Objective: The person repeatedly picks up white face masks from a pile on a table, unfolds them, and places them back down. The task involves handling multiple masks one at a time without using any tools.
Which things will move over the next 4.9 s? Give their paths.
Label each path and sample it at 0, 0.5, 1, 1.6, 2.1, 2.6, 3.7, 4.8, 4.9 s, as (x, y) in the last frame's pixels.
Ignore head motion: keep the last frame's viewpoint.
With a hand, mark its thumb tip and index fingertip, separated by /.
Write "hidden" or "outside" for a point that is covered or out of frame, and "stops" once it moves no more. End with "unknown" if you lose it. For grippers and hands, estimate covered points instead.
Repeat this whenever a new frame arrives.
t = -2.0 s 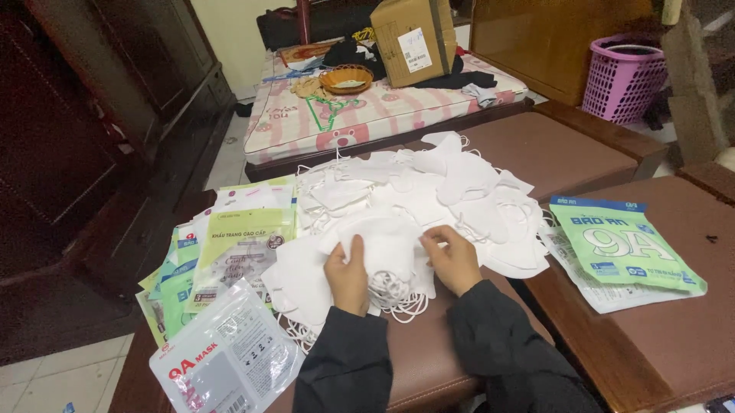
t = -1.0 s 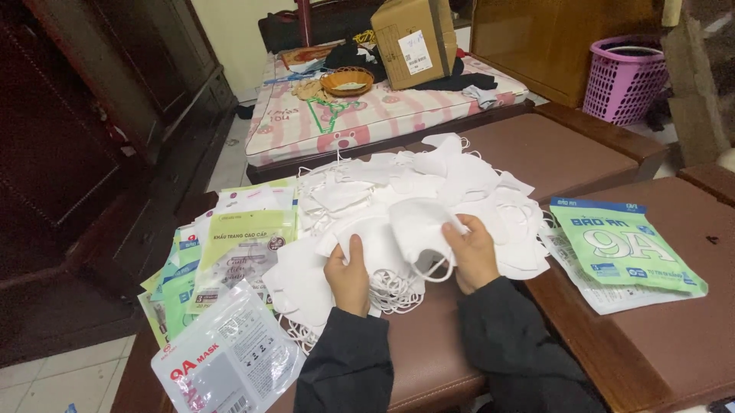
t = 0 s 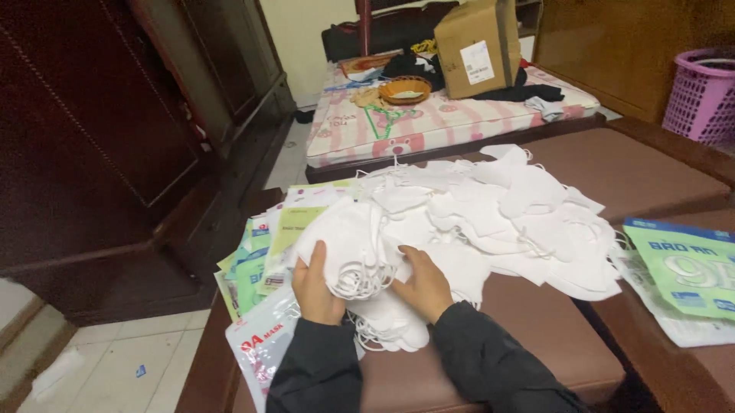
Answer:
stack of white face masks: (348, 243) (340, 248) (344, 250) (348, 265) (327, 252) (322, 253) (343, 256) (321, 245) (321, 244)
white face mask: (396, 281) (392, 268) (429, 218) (375, 259) (326, 244) hidden hidden hidden hidden
white face mask: hidden hidden hidden hidden hidden (378, 294) (353, 245) hidden hidden
left hand: (321, 238)/(318, 234) (316, 242)/(313, 240) (330, 250)/(298, 238) (319, 249)/(351, 241) (302, 248)/(311, 246) (295, 252)/(303, 247) (336, 248)/(330, 246) (301, 250)/(298, 248) (302, 251)/(299, 248)
right hand: (385, 280)/(400, 250) (382, 266)/(397, 249) (452, 225)/(451, 222) (401, 242)/(395, 241) (385, 270)/(386, 254) (373, 287)/(385, 246) (403, 241)/(407, 237) (392, 276)/(397, 255) (394, 274)/(398, 261)

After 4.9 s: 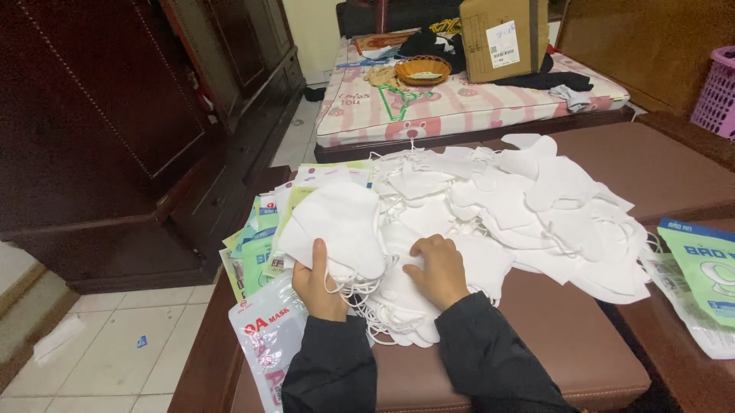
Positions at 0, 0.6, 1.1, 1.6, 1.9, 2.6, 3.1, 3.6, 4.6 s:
stack of white face masks: (338, 233) (352, 236) (379, 255) (335, 240) (340, 239) (342, 240) (350, 238) (339, 240) (335, 239)
white face mask: (402, 270) (440, 224) (385, 246) (335, 232) hidden hidden hidden hidden hidden
white face mask: hidden hidden hidden (400, 269) (400, 269) (403, 265) (409, 243) (341, 232) hidden
white face mask: hidden hidden hidden hidden hidden hidden hidden (404, 285) (434, 220)
left hand: (318, 239)/(314, 235) (344, 242)/(333, 237) (377, 247)/(376, 249) (309, 239)/(312, 236) (315, 236)/(314, 232) (323, 237)/(317, 233) (356, 242)/(351, 236) (316, 238)/(316, 236) (322, 239)/(310, 237)
right hand: (410, 266)/(414, 253) (461, 219)/(467, 219) (411, 244)/(430, 221) (403, 277)/(413, 248) (407, 272)/(413, 247) (412, 255)/(411, 252) (448, 227)/(448, 225) (414, 253)/(419, 246) (465, 222)/(470, 217)

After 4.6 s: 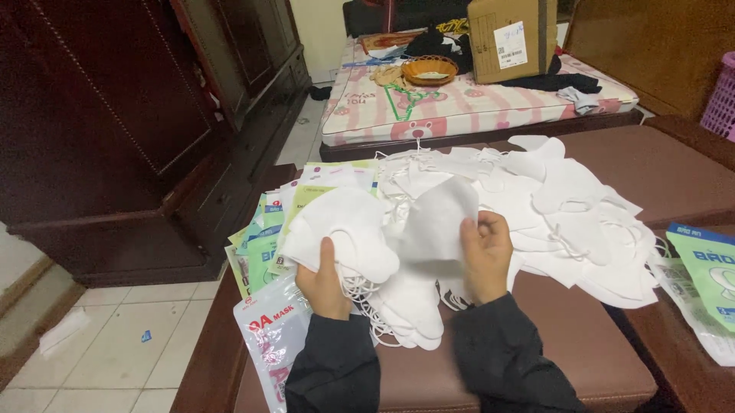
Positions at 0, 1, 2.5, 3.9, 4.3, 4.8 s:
stack of white face masks: (340, 237) (524, 253) (500, 245) stops
white face mask: (439, 220) (472, 242) hidden hidden hidden hidden
left hand: (327, 238)/(314, 235) (479, 239)/(466, 234) (336, 240)/(328, 229) (342, 240)/(301, 235) (341, 243)/(335, 228) (335, 244)/(333, 230)
right hand: (470, 222)/(475, 218) (490, 231)/(501, 214) (418, 281)/(431, 248) (413, 275)/(427, 243) (415, 275)/(423, 259) (435, 249)/(441, 240)

